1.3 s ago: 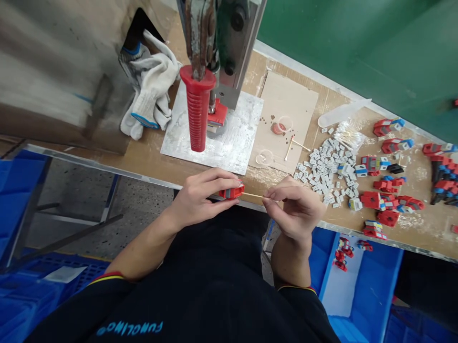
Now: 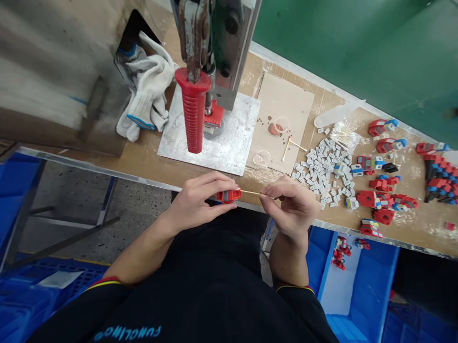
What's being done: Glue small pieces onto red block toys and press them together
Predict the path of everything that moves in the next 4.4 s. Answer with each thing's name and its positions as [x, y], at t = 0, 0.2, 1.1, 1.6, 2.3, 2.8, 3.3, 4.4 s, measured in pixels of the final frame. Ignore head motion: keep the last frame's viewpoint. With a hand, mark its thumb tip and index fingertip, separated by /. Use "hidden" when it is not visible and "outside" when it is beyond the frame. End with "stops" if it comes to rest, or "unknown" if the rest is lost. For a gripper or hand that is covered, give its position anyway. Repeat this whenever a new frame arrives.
red block toy: [229, 195] [229, 195] [222, 187] [222, 188] [222, 192] [244, 199] [231, 203] [240, 241]
thin wooden glue stick: [253, 192] [252, 197] [273, 165] stops
small gray, blue and yellow piece: [338, 168] [338, 168] [338, 168] [341, 168] [345, 168] [286, 212] [263, 220] [260, 247]
left hand: [236, 202]/[240, 191] [235, 201]/[239, 190] [225, 199]/[222, 184] [225, 199]/[222, 186] [225, 200]/[219, 185] [247, 209]/[247, 192] [237, 215]/[235, 197] [246, 257]/[239, 243]
right hand: [260, 192]/[264, 201] [256, 196]/[261, 205] [335, 169]/[338, 164] [326, 159]/[323, 152] [334, 171]/[335, 163] [289, 216]/[284, 207] [266, 220]/[251, 208] [234, 252]/[239, 222]

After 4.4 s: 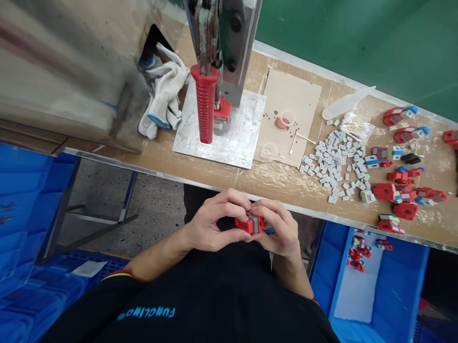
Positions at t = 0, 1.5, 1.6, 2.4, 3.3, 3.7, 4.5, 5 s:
red block toy: [249, 224] [243, 198] [241, 195] [240, 190] [240, 201] [239, 203] [238, 197] [238, 189]
small gray, blue and yellow piece: [268, 228] [283, 205] [282, 203] [281, 204] [270, 208] [267, 207] [285, 203] [257, 202]
left hand: [255, 239]/[248, 226] [246, 211]/[242, 194] [244, 208]/[242, 192] [240, 200]/[244, 187] [245, 205]/[251, 193] [245, 206]/[250, 196] [236, 202]/[240, 190] [242, 205]/[234, 189]
right hand: [243, 236]/[247, 206] [274, 208]/[289, 208] [272, 205]/[287, 206] [276, 210]/[279, 201] [250, 201]/[247, 210] [251, 203]/[249, 212] [283, 211]/[283, 198] [248, 210]/[263, 190]

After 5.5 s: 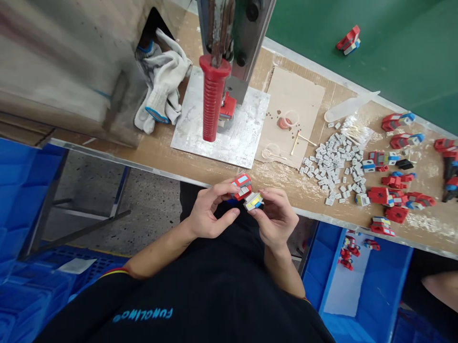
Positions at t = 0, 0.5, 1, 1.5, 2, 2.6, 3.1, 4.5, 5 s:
red block toy: [241, 187] [244, 189] [239, 194] [189, 190] [166, 161] [178, 161] [175, 157] [192, 169] [176, 165]
small gray, blue and yellow piece: [253, 201] [249, 204] [237, 207] [188, 205] [170, 173] [180, 171] [178, 167] [188, 180] [171, 177]
red block toy: [228, 107] [228, 107] [228, 107] [228, 107] [228, 107] [214, 138] [210, 146] outside [379, 72]
left hand: [238, 212]/[242, 191] [247, 217]/[249, 198] [234, 214]/[236, 198] [193, 211]/[188, 178] [173, 176]/[164, 150] [187, 176]/[176, 150] [183, 170]/[171, 145] [190, 188]/[185, 154] [168, 181]/[175, 156]
right hand: [248, 208]/[259, 195] [247, 207]/[254, 197] [235, 220]/[242, 200] [219, 185]/[225, 153] unknown

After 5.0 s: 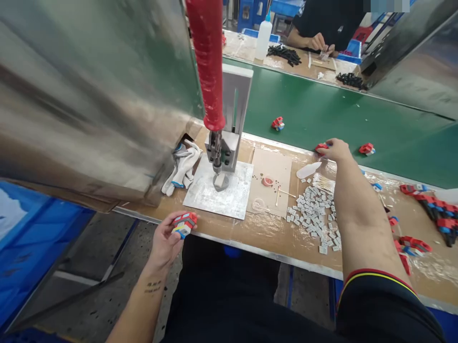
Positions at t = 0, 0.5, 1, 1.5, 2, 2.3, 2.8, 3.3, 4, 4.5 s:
red block toy: [187, 220] [190, 217] [189, 222] [190, 222] [189, 223] [188, 223] [197, 207] [215, 191] [221, 175] [221, 174]
small gray, blue and yellow piece: [182, 230] [189, 226] [188, 230] [189, 230] [189, 230] [188, 230] [197, 216] [216, 199] hidden hidden
red block toy: [323, 148] [296, 170] stops
left hand: [181, 232]/[187, 213] [187, 232]/[194, 211] [189, 239]/[196, 217] [190, 239]/[196, 217] [190, 240]/[197, 218] [190, 240]/[197, 218] [202, 228]/[204, 202] [209, 199]/[211, 189] [216, 181]/[215, 169] [218, 183]/[217, 167]
right hand: [316, 144]/[323, 143] [249, 204]/[250, 189] [217, 189]/[219, 171] [222, 188]/[218, 173] [224, 189]/[221, 169] [225, 188]/[219, 169] [209, 219]/[217, 195] [209, 199]/[218, 186] [218, 182]/[226, 170] [218, 182]/[226, 171]

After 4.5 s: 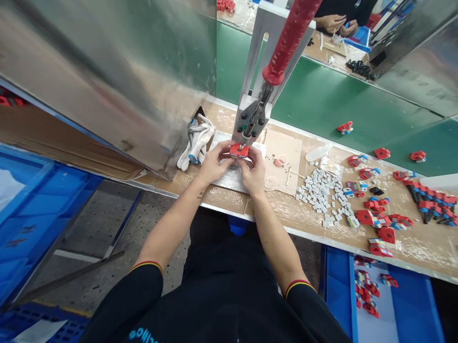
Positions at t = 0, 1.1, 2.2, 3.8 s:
red-handled press lever: [291, 36] [291, 36] hidden [239, 156]

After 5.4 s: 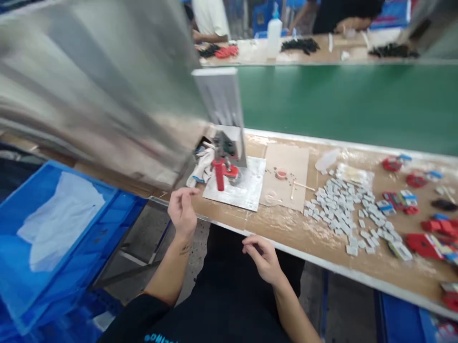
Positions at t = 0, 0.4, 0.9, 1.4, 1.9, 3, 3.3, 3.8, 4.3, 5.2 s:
thin wooden glue stick: hidden hidden hidden hidden [272, 196] [273, 195] [255, 215] [250, 217] [257, 219] [242, 220]
red block toy: hidden hidden hidden [123, 234] [236, 217] [240, 213] [245, 218] [244, 220] [236, 220] [238, 222]
left hand: [185, 191]/[191, 194] [99, 163]/[99, 166] [114, 134]/[120, 146] [133, 227]/[139, 227] [241, 224]/[240, 206] [246, 223]/[242, 207] [251, 228]/[247, 212] [250, 230]/[247, 214] [235, 211]/[232, 224] [240, 211]/[231, 227]
right hand: [247, 245]/[241, 247] [239, 248]/[237, 241] [219, 258]/[219, 255] [282, 228]/[282, 224] [272, 195]/[270, 199] [277, 194]/[278, 196] [265, 216]/[269, 217] [256, 218]/[259, 220] [265, 217]/[273, 222] [246, 221]/[243, 226]

